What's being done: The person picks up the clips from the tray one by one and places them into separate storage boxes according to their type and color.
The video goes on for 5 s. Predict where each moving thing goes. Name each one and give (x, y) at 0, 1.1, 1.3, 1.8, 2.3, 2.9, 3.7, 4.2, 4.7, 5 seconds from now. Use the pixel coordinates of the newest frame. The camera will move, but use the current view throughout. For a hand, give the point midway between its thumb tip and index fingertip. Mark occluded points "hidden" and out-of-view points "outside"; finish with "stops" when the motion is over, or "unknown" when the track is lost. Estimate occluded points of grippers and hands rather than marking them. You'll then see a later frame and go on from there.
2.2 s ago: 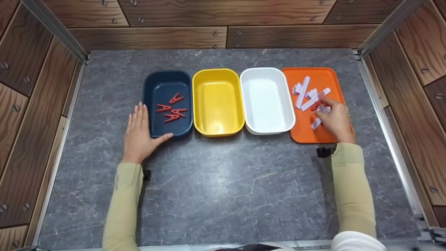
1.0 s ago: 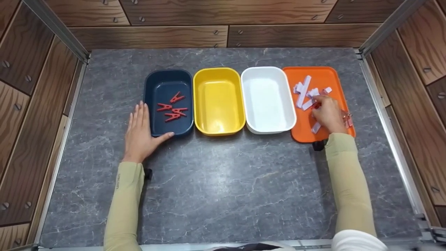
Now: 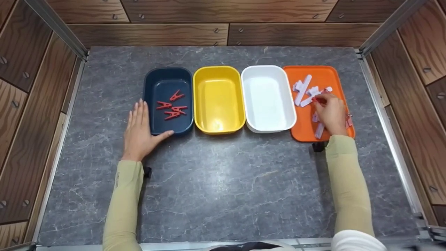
red clothespin: (316, 100) (310, 82) (306, 80) (293, 80) (283, 82) (262, 83) (222, 91) (195, 93) (178, 92) (173, 92)
right hand: (319, 103) (314, 87) (310, 85) (299, 85) (289, 87) (269, 89) (231, 97) (205, 99) (188, 98) (184, 98)

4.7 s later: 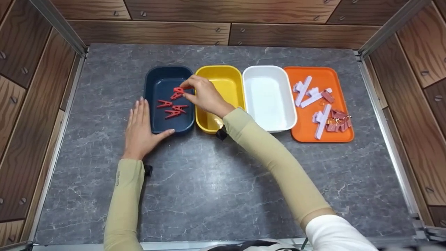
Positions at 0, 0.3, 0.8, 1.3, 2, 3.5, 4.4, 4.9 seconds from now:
red clothespin: (179, 91) (174, 90) (182, 101) stops
right hand: (189, 97) (185, 96) (184, 94) (183, 83) (215, 64) (303, 63) (337, 73) (341, 81)

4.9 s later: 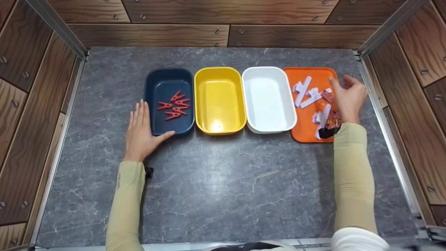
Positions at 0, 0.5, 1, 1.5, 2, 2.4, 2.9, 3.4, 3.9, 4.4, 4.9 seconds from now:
pink binder clip: (327, 96) (327, 96) (324, 96) (323, 95) (323, 96) (322, 95) (323, 86) (322, 77) (313, 71) (301, 69) (280, 72)
right hand: (340, 81) (334, 91) (331, 96) (329, 100) (325, 99) (326, 98) (327, 89) (325, 79) (316, 75) (304, 74) (283, 77)

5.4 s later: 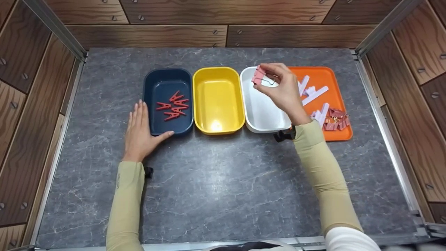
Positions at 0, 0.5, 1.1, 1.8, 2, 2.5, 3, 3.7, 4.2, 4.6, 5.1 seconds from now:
pink binder clip: (259, 75) (241, 78) (219, 95) (211, 110) stops
right hand: (263, 81) (246, 84) (224, 99) (217, 113) (216, 112) (217, 100) (237, 85) (266, 76) (281, 76) (299, 76) (322, 78)

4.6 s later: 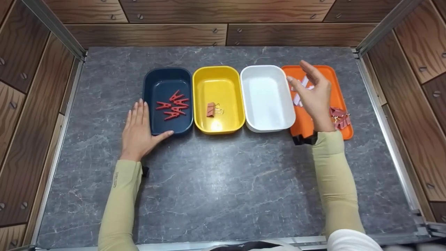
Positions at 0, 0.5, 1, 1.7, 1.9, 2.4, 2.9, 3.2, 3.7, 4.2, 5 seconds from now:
pink binder clip: (338, 113) (338, 113) (338, 113) (338, 113) (338, 113) (338, 113) (335, 111) (335, 111) (334, 109) (333, 106) (338, 99)
right hand: (300, 75) (323, 78) (342, 81) (351, 96) (350, 101) (348, 109) (345, 112) (340, 111) (335, 109) (336, 106) (340, 101)

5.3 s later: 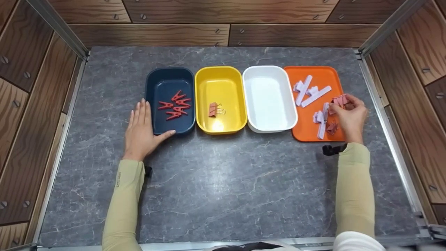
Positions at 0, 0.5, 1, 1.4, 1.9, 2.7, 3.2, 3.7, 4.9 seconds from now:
pink binder clip: (340, 100) (340, 98) (333, 92) (321, 90) (308, 86) (270, 88) (247, 92) (230, 89) (218, 97)
right hand: (341, 102) (340, 100) (333, 94) (322, 92) (309, 89) (274, 93) (251, 95) (234, 93) (240, 81)

